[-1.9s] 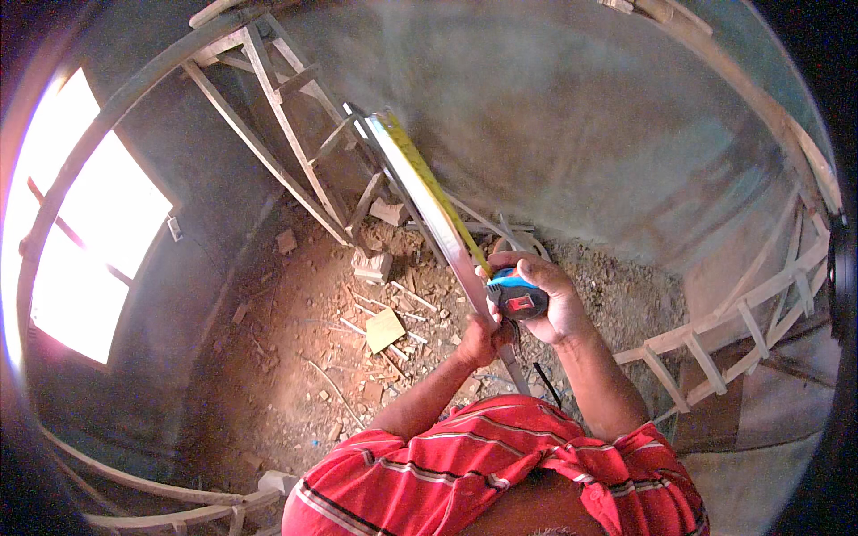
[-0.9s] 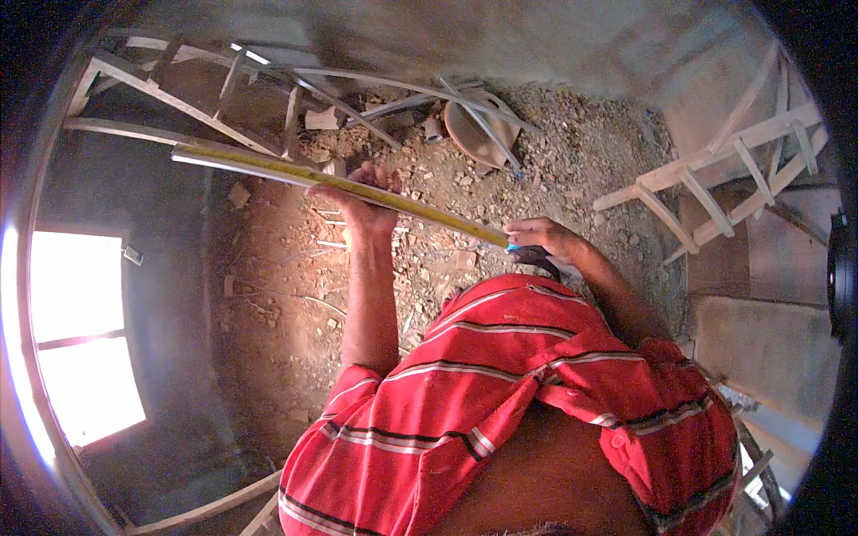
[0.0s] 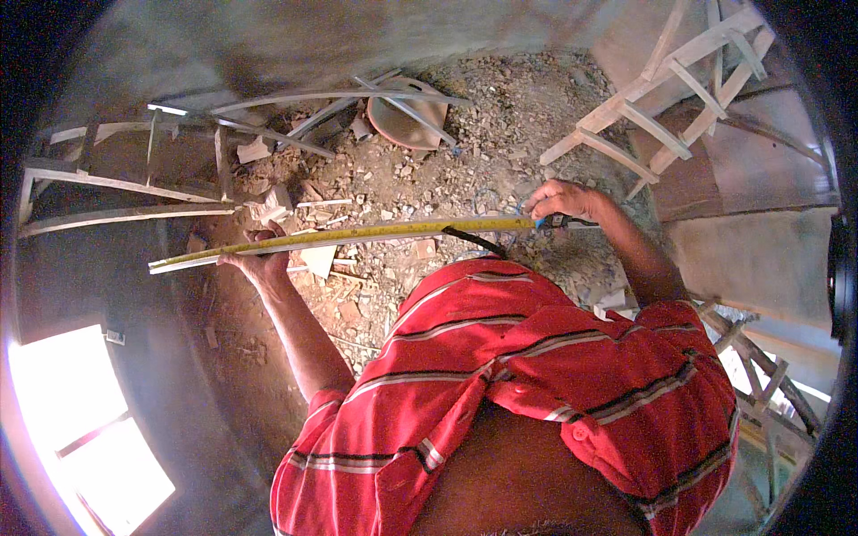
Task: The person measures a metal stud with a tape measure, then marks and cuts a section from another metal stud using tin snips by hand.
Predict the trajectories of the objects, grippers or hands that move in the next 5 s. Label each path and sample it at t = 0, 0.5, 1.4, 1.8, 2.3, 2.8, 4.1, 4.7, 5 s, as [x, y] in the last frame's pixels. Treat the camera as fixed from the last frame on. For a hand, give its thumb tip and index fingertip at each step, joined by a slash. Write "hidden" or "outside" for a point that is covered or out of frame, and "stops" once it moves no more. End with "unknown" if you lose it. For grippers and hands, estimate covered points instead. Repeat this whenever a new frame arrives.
silver metal stud: [369, 237] [377, 219] [440, 236] [453, 225] [462, 211] [461, 218] [466, 204] [477, 223] [479, 209]
blue and black tape measure: [552, 220] [547, 160] [478, 155] [499, 140] [576, 84] [577, 95] [566, 75] [577, 81] [577, 88]
left hand: [215, 267]/[248, 231] [249, 258]/[287, 238] [482, 189]/[481, 190] [478, 195]/[477, 213] [465, 214]/[464, 233] [465, 220]/[462, 239] [470, 171]/[501, 169] [521, 117]/[546, 151] [523, 120]/[542, 151]
right hand: [535, 218]/[531, 217] [540, 172]/[544, 168] [485, 186]/[491, 159] [506, 166]/[514, 146] [592, 104]/[575, 91] [597, 118]/[568, 106] [580, 99]/[556, 94] [591, 104]/[579, 97] [591, 111]/[576, 104]

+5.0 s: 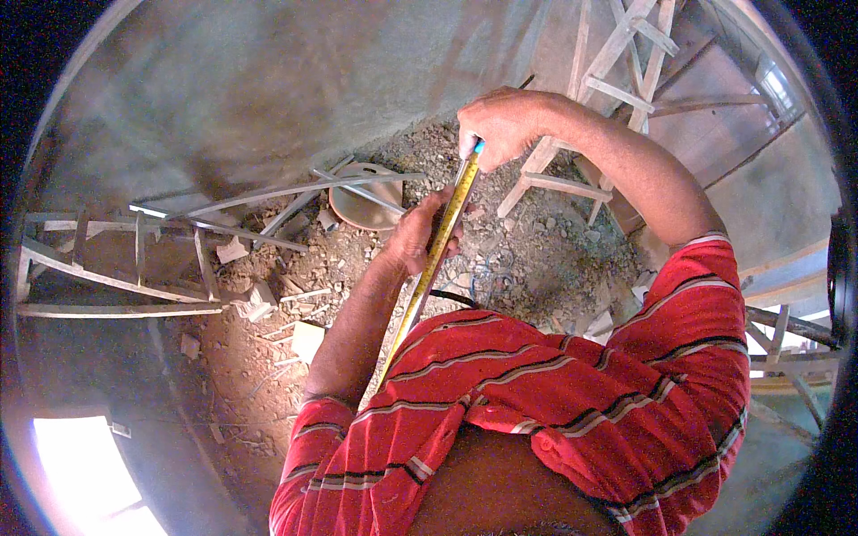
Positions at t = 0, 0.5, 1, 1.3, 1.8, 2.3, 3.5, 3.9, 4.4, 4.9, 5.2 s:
silver metal stud: [422, 275] [409, 289] [405, 192] [368, 208] [329, 213] hidden hidden hidden hidden hidden [476, 148]
blue and black tape measure: [479, 146] [478, 150] [483, 198] [492, 226] hidden hidden hidden hidden hidden hidden hidden
red-handled tin snips: hidden hidden hidden hidden hidden hidden hidden hidden [816, 195] [731, 214] [661, 230]
left hand: [445, 187]/[470, 210] [442, 193]/[462, 213] [397, 187]/[405, 202] [366, 196]/[373, 210] [330, 229]/[342, 238] unknown
right hand: [494, 162]/[482, 160] [493, 170]/[477, 165] [496, 223]/[485, 207] [503, 237]/[503, 227] [541, 295]/[545, 292] [543, 305]/[545, 303] unknown

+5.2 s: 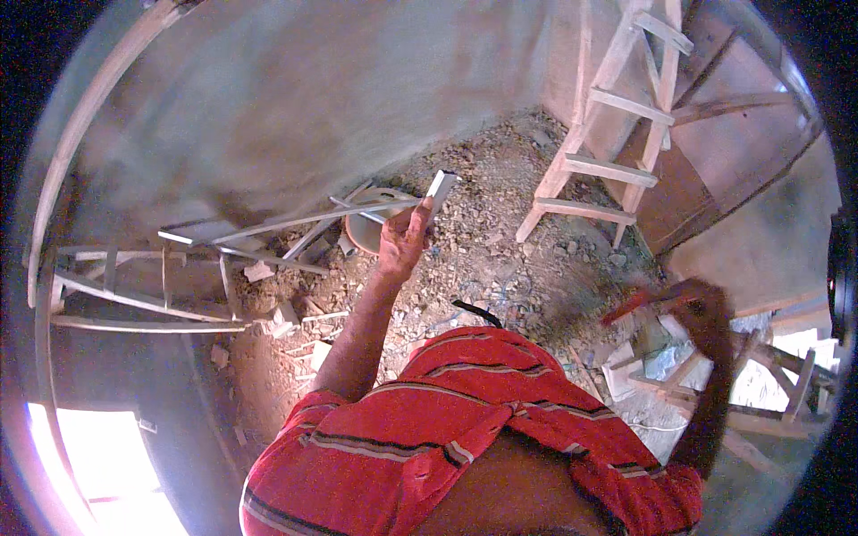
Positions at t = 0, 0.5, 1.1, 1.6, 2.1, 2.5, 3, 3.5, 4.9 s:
silver metal stud: [432, 204] [374, 235] [343, 275] [340, 290] [340, 290] [340, 295] [359, 307] [363, 301] [350, 318]
red-handled tin snips: [643, 301] [499, 332] [411, 273] [374, 292] [370, 294] [370, 296] [384, 297] stops
left hand: [423, 203]/[429, 225] [365, 245]/[376, 261] [337, 287]/[352, 304] [336, 302]/[353, 319] [335, 303]/[353, 321] [338, 305]/[354, 325] [363, 314]/[366, 320] [372, 315]/[368, 319] [364, 313]/[357, 316]
right hand: [651, 316]/[654, 309] [511, 347]/[505, 339] [415, 285]/[430, 277] [389, 297]/[396, 291] [385, 301]/[396, 292] [388, 305]/[399, 296] [402, 304]/[408, 297] [400, 300]/[413, 295] [405, 300]/[405, 292]

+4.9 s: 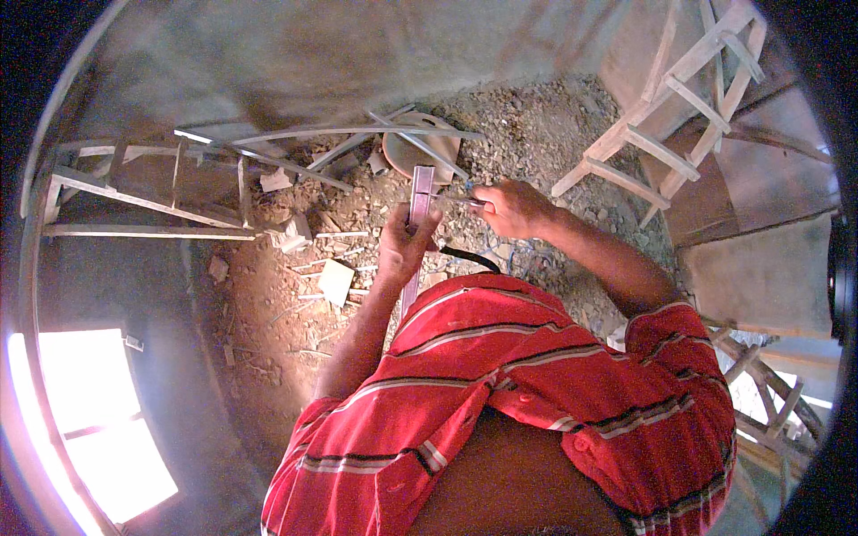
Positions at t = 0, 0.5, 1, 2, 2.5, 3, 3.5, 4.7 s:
silver metal stud: [417, 221] [403, 246] [407, 241] [428, 234] stops
red-handled tin snips: [465, 201] [474, 193] [461, 200] [472, 218] [473, 220] [470, 223] [470, 225] [468, 214]
left hand: [437, 217]/[424, 221] [421, 210]/[416, 225] [430, 215]/[421, 224] [443, 234]/[435, 242] [445, 236]/[436, 243] [441, 237]/[431, 245] [442, 238]/[436, 248] [441, 222]/[443, 242]
right hand: [483, 211]/[484, 204] [481, 208]/[497, 205] [477, 211]/[487, 207] [480, 235]/[490, 224] [487, 238]/[493, 226] [480, 241]/[491, 230] [476, 244]/[489, 231] [479, 229]/[494, 222]

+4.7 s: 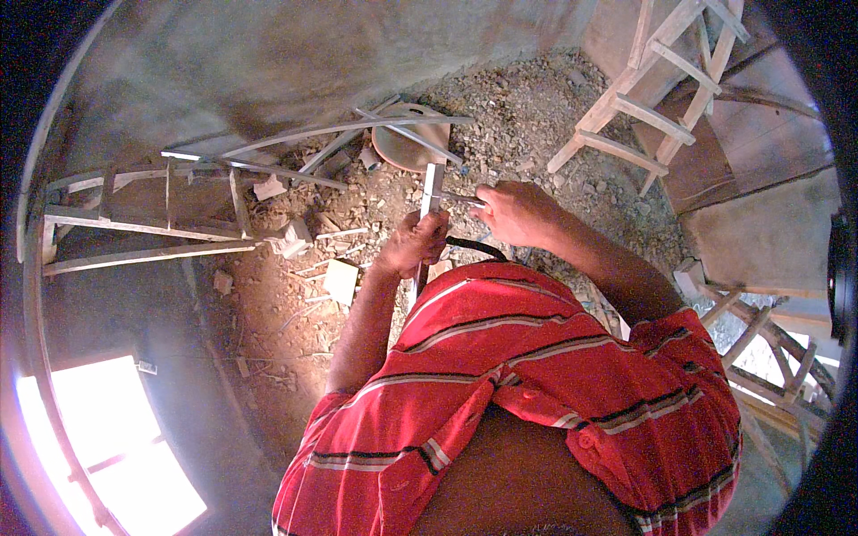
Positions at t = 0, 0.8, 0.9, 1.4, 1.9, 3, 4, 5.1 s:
red-handled tin snips: [464, 198] [467, 204] [468, 205] [480, 202] [466, 205] [467, 206] [469, 206] [479, 217]
left hand: [438, 210]/[441, 230] [444, 218]/[443, 237] [446, 218]/[443, 239] [434, 215]/[431, 237] [439, 217]/[436, 237] [438, 221]/[437, 239] [445, 221]/[439, 232] [454, 233]/[450, 248]
right hand: [477, 213]/[491, 204] [485, 218]/[492, 209] [487, 221]/[492, 210] [494, 223]/[501, 212] [487, 219]/[491, 212] [491, 226]/[492, 215] [491, 224]/[490, 211] [491, 242]/[503, 227]

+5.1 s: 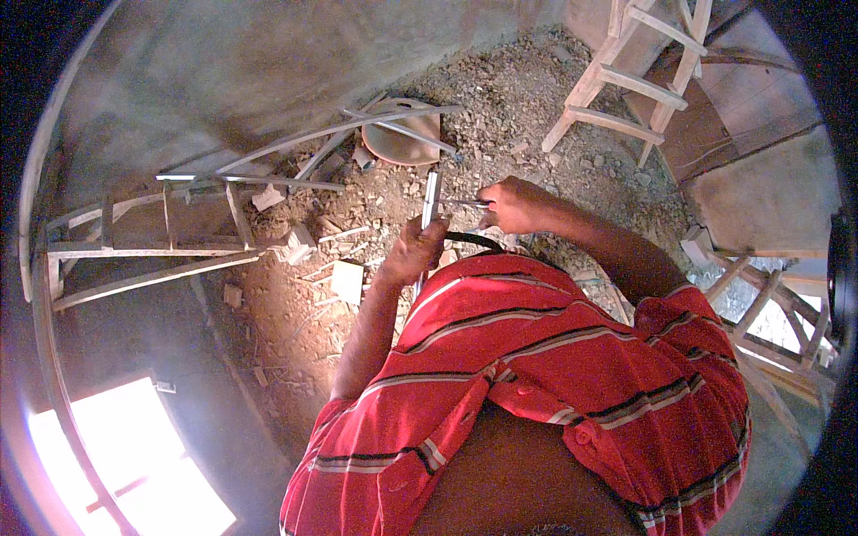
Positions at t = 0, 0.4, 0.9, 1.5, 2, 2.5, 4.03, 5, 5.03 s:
silver metal stud: [426, 222] [407, 221] [422, 225] [434, 225] [429, 226] [435, 225] [352, 273] [461, 198] [455, 190]
red-handled tin snips: [469, 204] [469, 204] [462, 206] [469, 211] [472, 215] [487, 175] [435, 150] hidden hidden
left hand: [444, 222]/[442, 237] [417, 213]/[425, 227] [436, 222]/[431, 234] [447, 225]/[438, 228] [445, 220]/[441, 236] [447, 226]/[439, 234] [377, 199]/[371, 207] [465, 227]/[465, 176] [463, 227]/[466, 176]
right hand: [483, 228]/[495, 211] [493, 219]/[494, 210] [489, 221]/[491, 213] [490, 227]/[495, 214] [485, 245]/[490, 231] [509, 201]/[507, 187] [428, 176]/[451, 165] [452, 158]/[447, 156] [456, 151]/[451, 152]

